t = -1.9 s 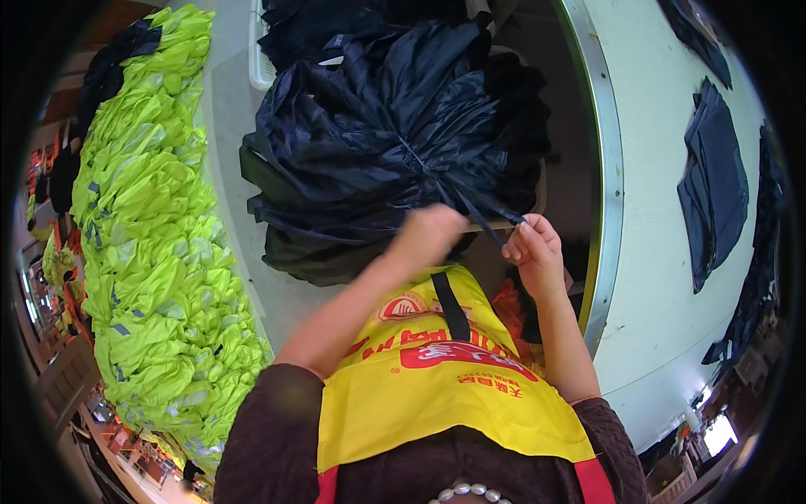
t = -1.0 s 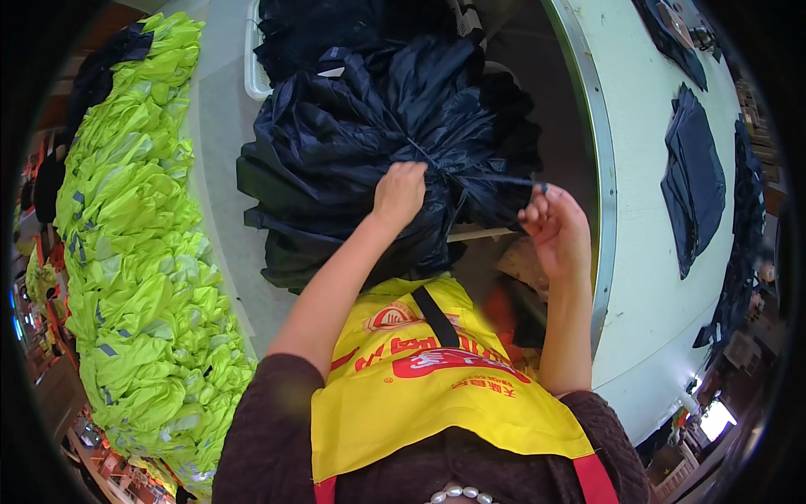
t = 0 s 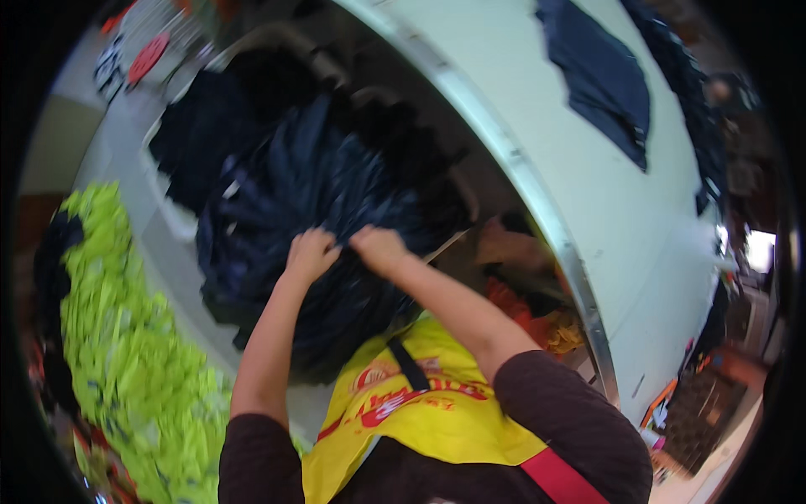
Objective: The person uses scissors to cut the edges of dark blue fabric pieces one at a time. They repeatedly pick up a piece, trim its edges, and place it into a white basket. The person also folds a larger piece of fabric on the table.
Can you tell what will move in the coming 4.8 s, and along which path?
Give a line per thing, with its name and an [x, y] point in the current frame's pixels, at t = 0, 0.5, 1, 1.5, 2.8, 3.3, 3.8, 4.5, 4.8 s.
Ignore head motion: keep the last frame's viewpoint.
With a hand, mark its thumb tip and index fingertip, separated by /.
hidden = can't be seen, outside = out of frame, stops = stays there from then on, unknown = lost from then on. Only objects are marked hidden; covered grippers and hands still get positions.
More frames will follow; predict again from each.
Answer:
dark blue fabric tie strip: [344, 246] [360, 271] [344, 252] [339, 259] [346, 247] [214, 262] hidden hidden hidden
dark navy trousers: hidden hidden hidden hidden hidden hidden hidden [399, 258] [421, 269]
left hand: [338, 252]/[329, 251] [348, 253]/[350, 240] [341, 255]/[337, 253] [339, 265]/[323, 263] [336, 245]/[330, 253] [194, 234]/[215, 252] [301, 265]/[278, 253] [390, 252]/[387, 238] [409, 276]/[403, 272]
right hand: [364, 248]/[363, 245] [377, 331]/[388, 326] [362, 246]/[360, 238] [366, 245]/[363, 244] [358, 250]/[366, 250] [453, 244]/[453, 255] [587, 275]/[599, 263] [584, 284]/[600, 275] [585, 284]/[601, 274]

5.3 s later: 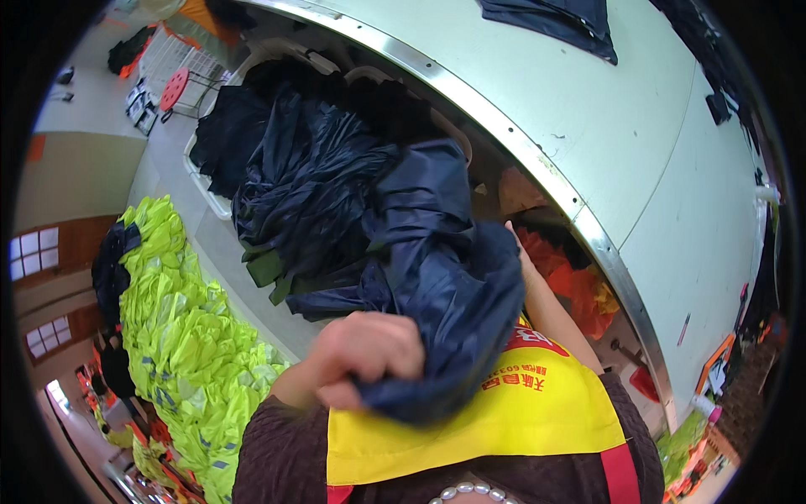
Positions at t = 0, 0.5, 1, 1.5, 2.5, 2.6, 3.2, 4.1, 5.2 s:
dark navy trousers: [441, 277] [546, 269] [547, 343] [526, 305] [481, 269] [485, 274] outside [588, 176] [618, 144]
left hand: [372, 378]/[360, 363] [493, 489]/[514, 439] [561, 294]/[611, 289] [443, 332]/[434, 342] [310, 175]/[273, 147] [301, 173]/[265, 147] [131, 339]/[70, 262] [418, 226]/[432, 238] [478, 204]/[455, 172]
right hand: [507, 222]/[481, 228] [611, 195]/[536, 82] [605, 301]/[589, 279] [616, 270]/[625, 270] [690, 205]/[709, 194] [704, 208]/[725, 193] outside unknown

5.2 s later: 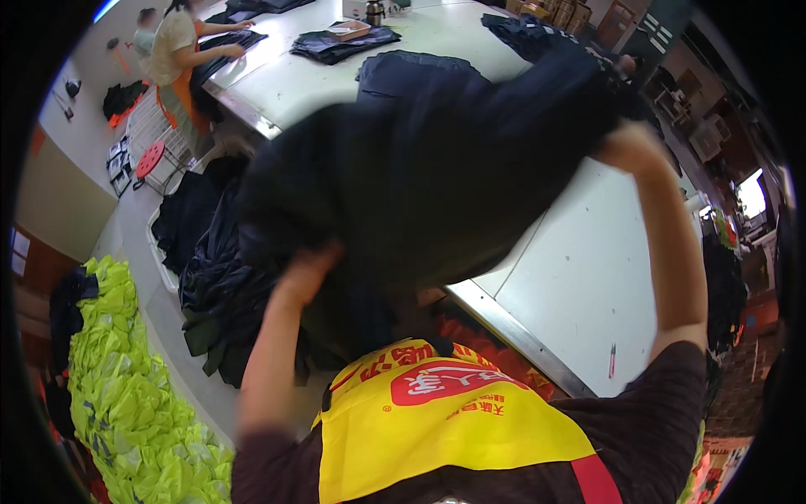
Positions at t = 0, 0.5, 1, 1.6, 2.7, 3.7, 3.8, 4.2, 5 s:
dark navy trousers: [416, 189] [465, 194] [550, 43] [491, 221] [470, 207] [481, 208] [485, 208] [520, 148] [520, 237]
left hand: [332, 260]/[323, 242] [293, 215]/[296, 199] outside [525, 325]/[523, 318] [340, 178]/[334, 186] [364, 153]/[362, 149] [364, 147]/[364, 145] [414, 16]/[418, 11] [314, 130]/[313, 128]
right hand: [573, 132]/[571, 103] [588, 112]/[589, 68] [742, 157]/[747, 142] [604, 382]/[612, 373] [559, 340]/[561, 316] [572, 354]/[592, 335] [573, 360]/[598, 351] [670, 322]/[674, 311] [551, 335]/[572, 316]

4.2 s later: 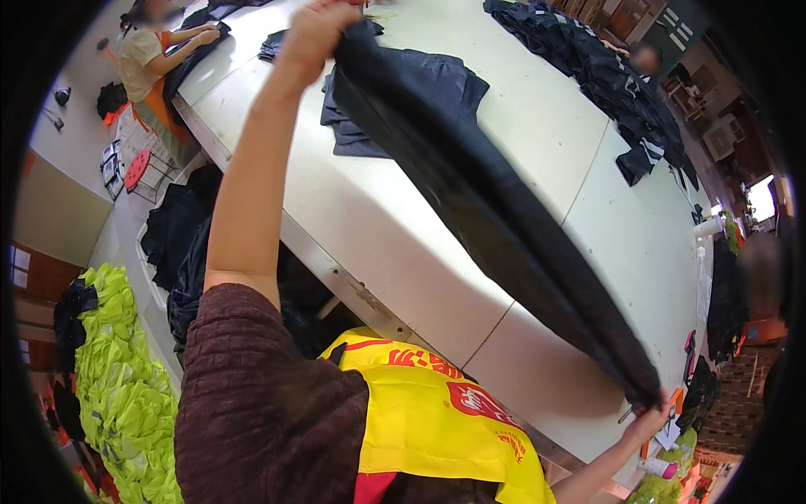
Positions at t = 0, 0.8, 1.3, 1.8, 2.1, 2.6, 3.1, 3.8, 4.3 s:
dark navy trousers: [504, 214] [503, 292] [507, 297] [512, 302] [501, 289] [505, 291] [516, 293] [510, 281] [510, 280]
left hand: [353, 19]/[363, 9] [268, 162]/[270, 156] [327, 201]/[334, 203] [318, 232]/[307, 204] [310, 209]/[320, 199] [311, 163]/[313, 151] [301, 149]/[300, 131] [292, 143]/[265, 143] [327, 152]/[333, 152]
right hand: [657, 398]/[665, 387] [525, 399]/[551, 382] [603, 376]/[595, 384] [587, 410]/[606, 397] [584, 397]/[585, 375] [601, 360]/[604, 367] [598, 347]/[609, 356] [610, 337]/[626, 330] [479, 291]/[507, 264]

